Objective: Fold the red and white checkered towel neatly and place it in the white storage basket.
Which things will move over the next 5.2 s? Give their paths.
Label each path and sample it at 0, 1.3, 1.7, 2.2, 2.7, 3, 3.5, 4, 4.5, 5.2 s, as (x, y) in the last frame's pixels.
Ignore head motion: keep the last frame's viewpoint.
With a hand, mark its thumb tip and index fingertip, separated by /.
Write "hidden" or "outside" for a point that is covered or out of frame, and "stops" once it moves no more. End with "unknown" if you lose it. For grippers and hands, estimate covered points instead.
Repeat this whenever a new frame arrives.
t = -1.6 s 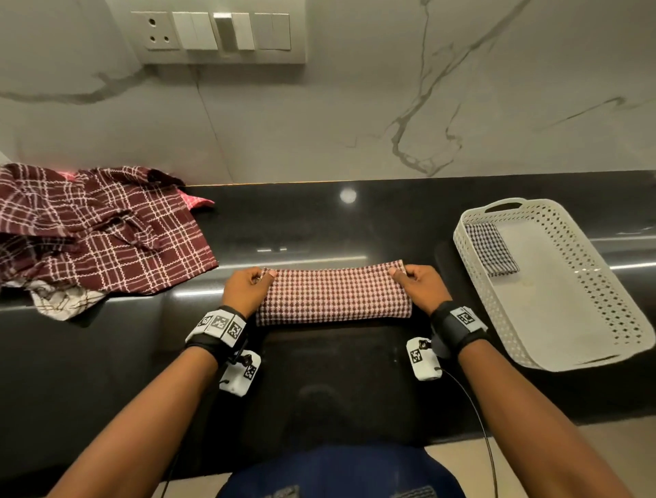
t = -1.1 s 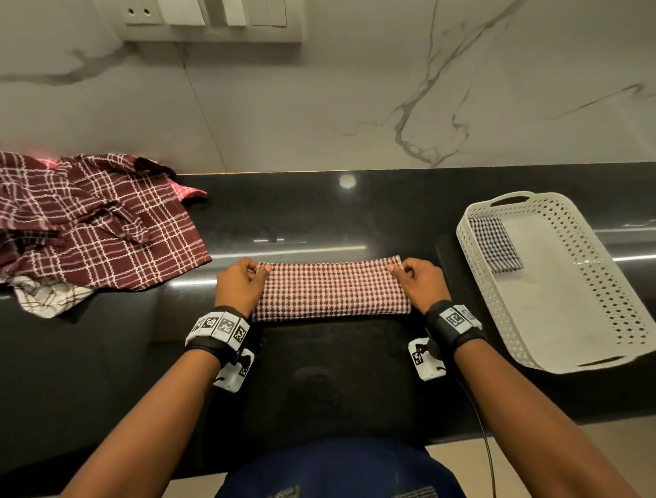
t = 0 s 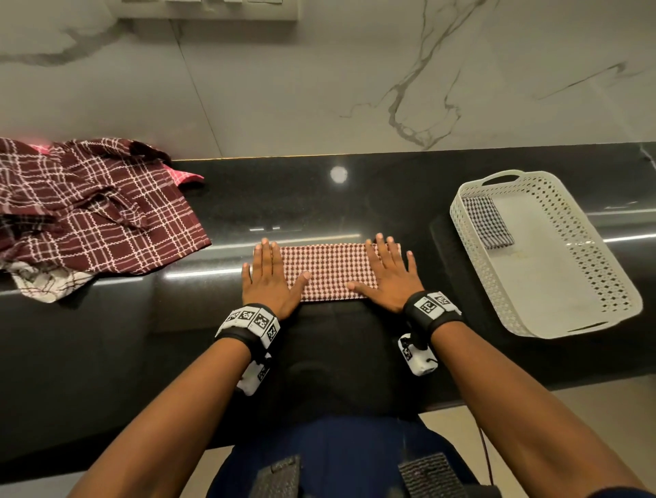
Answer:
red and white checkered towel: (328, 272) (345, 273) (327, 274) (336, 275) (320, 278) (317, 282) (341, 280) (362, 279) (362, 281) (382, 264)
left hand: (304, 272)/(272, 244) (343, 282)/(341, 263) (340, 245)/(329, 268) (335, 257)/(326, 253) (302, 276)/(285, 253) (302, 282)/(283, 279) (331, 265)/(319, 246) (365, 288)/(371, 260) (378, 298)/(360, 256) (382, 254)/(392, 261)
right hand: (350, 282)/(369, 241) (392, 249)/(400, 244) (345, 280)/(339, 264) (358, 298)/(358, 284) (332, 292)/(336, 252) (331, 293)/(337, 252) (346, 293)/(346, 267) (379, 272)/(380, 268) (372, 275)/(379, 268) (369, 288)/(380, 273)

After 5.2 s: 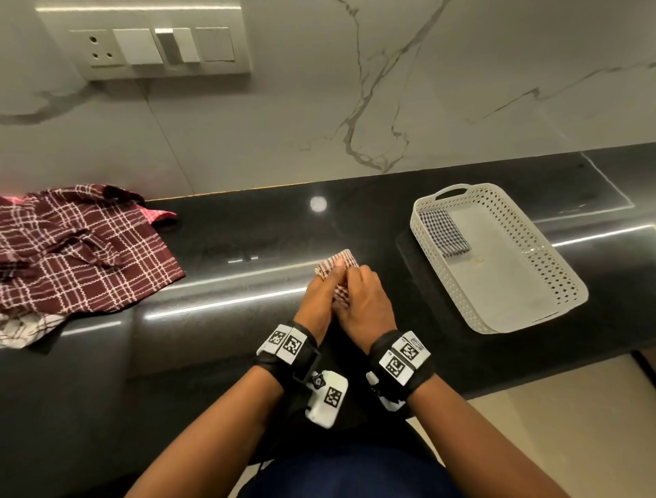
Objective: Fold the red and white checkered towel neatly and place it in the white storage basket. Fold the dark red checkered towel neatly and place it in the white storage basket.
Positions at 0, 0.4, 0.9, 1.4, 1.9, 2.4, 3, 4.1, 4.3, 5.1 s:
red and white checkered towel: (339, 275) (423, 266) (447, 226) (440, 233) stops
dark red checkered towel: (97, 254) (97, 254) (97, 254) (97, 254) (97, 254) (111, 262) (87, 228) (261, 219) (229, 255) (253, 297)
left hand: (343, 267)/(354, 273) (401, 243)/(416, 249) (440, 224)/(435, 204) (445, 242)/(425, 211) (337, 263)/(331, 247) (115, 300)/(111, 284) (107, 248)/(58, 214) (148, 242)/(149, 208) (287, 287)/(273, 247) (274, 262)/(277, 251)
right hand: (334, 300)/(342, 285) (436, 256)/(431, 256) (449, 219)/(447, 219) (438, 241)/(430, 216) (347, 219)/(343, 213) (156, 268)/(179, 256) (65, 212)/(55, 182) (337, 165)/(338, 156) (312, 224)/(302, 210) (305, 249)/(310, 251)

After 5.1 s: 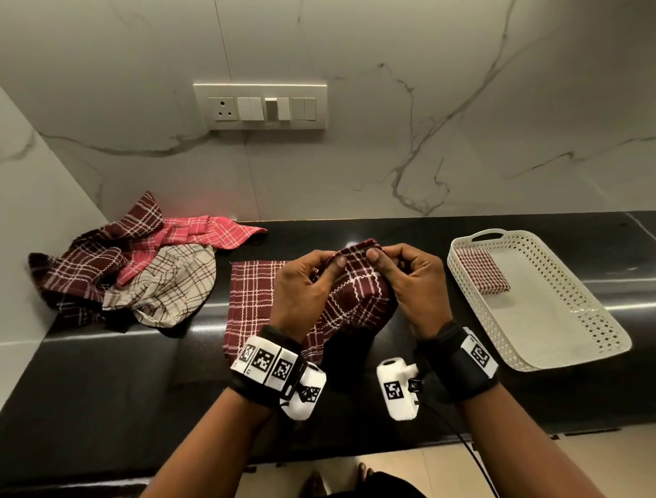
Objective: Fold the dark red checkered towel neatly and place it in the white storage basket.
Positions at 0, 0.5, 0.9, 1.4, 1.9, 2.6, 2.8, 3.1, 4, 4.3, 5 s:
dark red checkered towel: (313, 301) (337, 277) (332, 205) (344, 291) (340, 323) (343, 316) (344, 313) (340, 309) (339, 305) (339, 303) (331, 306)
left hand: (342, 266)/(344, 258) (252, 272)/(252, 270) (223, 120)/(232, 111) (270, 330)/(270, 335) (296, 270)/(287, 280) (323, 293)/(311, 246) (325, 296)/(317, 244) (325, 274)/(304, 234) (328, 409)/(322, 382) (322, 390)/(320, 377) (267, 374)/(272, 371)
right hand: (370, 255)/(371, 259) (421, 208)/(421, 212) (447, 134)/(447, 139) (430, 318)/(443, 329) (382, 266)/(390, 265) (413, 235)/(414, 218) (410, 242)/(408, 235) (387, 247)/(403, 237) (371, 401)/(367, 374) (360, 384)/(360, 374) (425, 384)/(422, 380)

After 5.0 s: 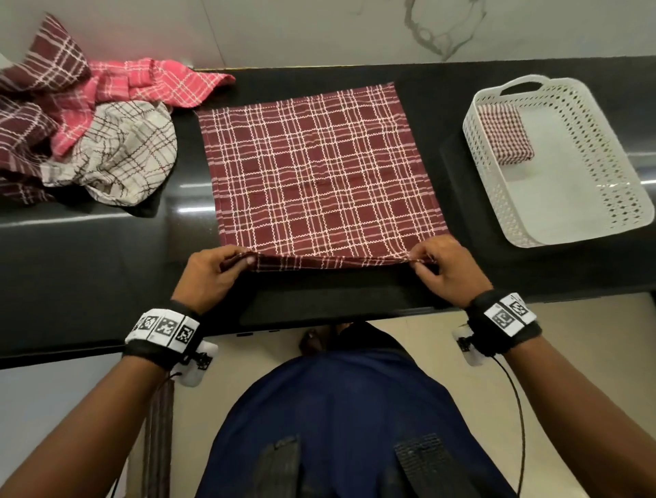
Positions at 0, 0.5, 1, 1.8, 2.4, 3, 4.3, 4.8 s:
dark red checkered towel: (318, 180) (319, 156) (326, 188) (320, 168) (318, 168) (318, 168) (329, 171) (341, 165)
left hand: (247, 255)/(253, 251) (228, 148)/(230, 162) (237, 185)/(246, 200) (222, 127)/(219, 137) (264, 133)/(251, 113) (271, 182)/(241, 151) (349, 194)/(325, 155) (330, 181)/(317, 157)
right hand: (419, 263)/(417, 258) (409, 150)/(408, 153) (425, 182)/(424, 185) (408, 113)/(413, 121) (340, 133)/(355, 102) (364, 176)/(395, 138) (413, 173)/(420, 168) (391, 144)/(377, 112)

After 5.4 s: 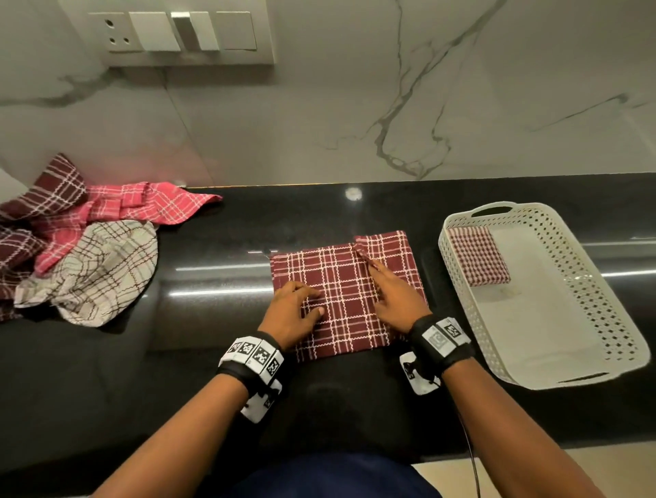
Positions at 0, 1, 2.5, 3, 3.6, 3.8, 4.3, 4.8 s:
dark red checkered towel: (346, 296) (327, 298) stops
left hand: (322, 308)/(318, 292) (275, 269)/(270, 278) (328, 373)/(324, 322) (290, 338)/(293, 330) (272, 293)/(274, 300) (278, 277)/(274, 286) (278, 276)/(262, 274) (311, 313)/(290, 278)
right hand: (376, 301)/(360, 263) (292, 342)/(295, 329) (349, 360)/(355, 311) (362, 356)/(364, 326) (376, 294)/(377, 300) (372, 278)/(378, 294) (367, 274)/(381, 281) (317, 322)/(329, 275)

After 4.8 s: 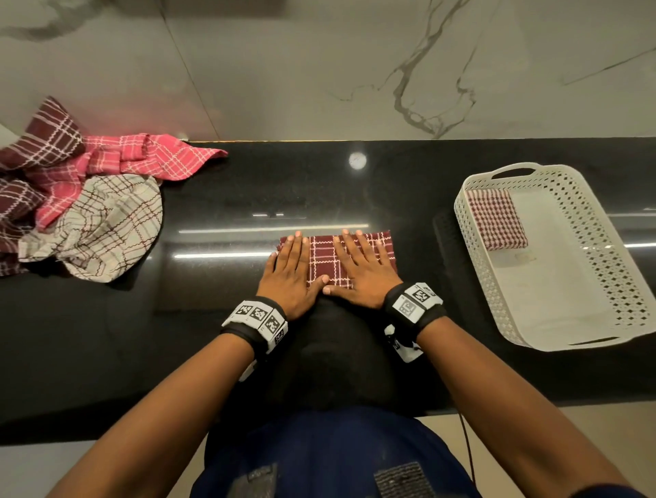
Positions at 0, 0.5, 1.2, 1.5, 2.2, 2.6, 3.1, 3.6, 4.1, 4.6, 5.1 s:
dark red checkered towel: (334, 261) (334, 261) (312, 263) (302, 259) (301, 265) (292, 262) (289, 233) (571, 237) (561, 210) (563, 211) (536, 212)
left hand: (324, 274)/(302, 239) (336, 283)/(326, 241) (284, 245)/(285, 236) (279, 231)/(285, 246) (288, 246)/(282, 246) (282, 244)/(276, 245) (314, 228)/(330, 240) (548, 226)/(543, 222) (502, 248)/(502, 220) (518, 243)/(504, 218) (328, 257)/(326, 240)
right hand: (330, 283)/(341, 237) (358, 256)/(379, 259) (329, 234)/(338, 224) (286, 268)/(287, 245) (290, 280)/(294, 238) (295, 262)/(322, 233) (304, 262)/(305, 244) (561, 221)/(543, 216) (553, 201)/(555, 190) (524, 217)/(528, 189) (328, 202)/(322, 197)

